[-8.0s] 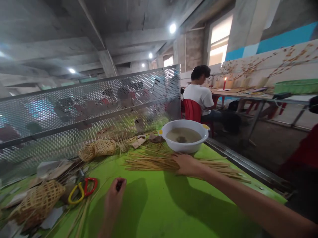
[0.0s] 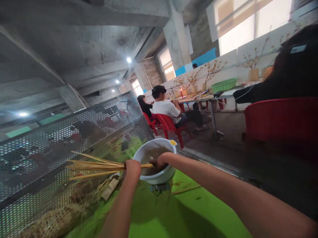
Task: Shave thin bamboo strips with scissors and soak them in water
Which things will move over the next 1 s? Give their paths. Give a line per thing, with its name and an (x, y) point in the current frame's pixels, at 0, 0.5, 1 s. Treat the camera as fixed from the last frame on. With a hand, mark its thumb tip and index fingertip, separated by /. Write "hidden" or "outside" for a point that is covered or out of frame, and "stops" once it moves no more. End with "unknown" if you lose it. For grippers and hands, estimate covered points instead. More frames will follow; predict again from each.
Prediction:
bundle of thin bamboo strips: (115, 167) (101, 174) (126, 163)
left hand: (137, 166)/(138, 168) (119, 163)/(121, 162) (139, 155)/(141, 153)

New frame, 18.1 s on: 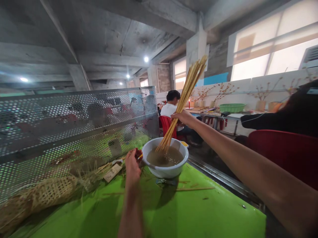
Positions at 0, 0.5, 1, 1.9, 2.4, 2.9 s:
bundle of thin bamboo strips: (182, 106) (184, 110) (186, 115) (187, 120) (188, 123) (191, 121)

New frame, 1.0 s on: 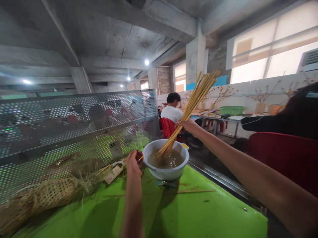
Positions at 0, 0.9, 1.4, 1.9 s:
bundle of thin bamboo strips: (186, 117) (187, 122) (188, 124) (191, 123)

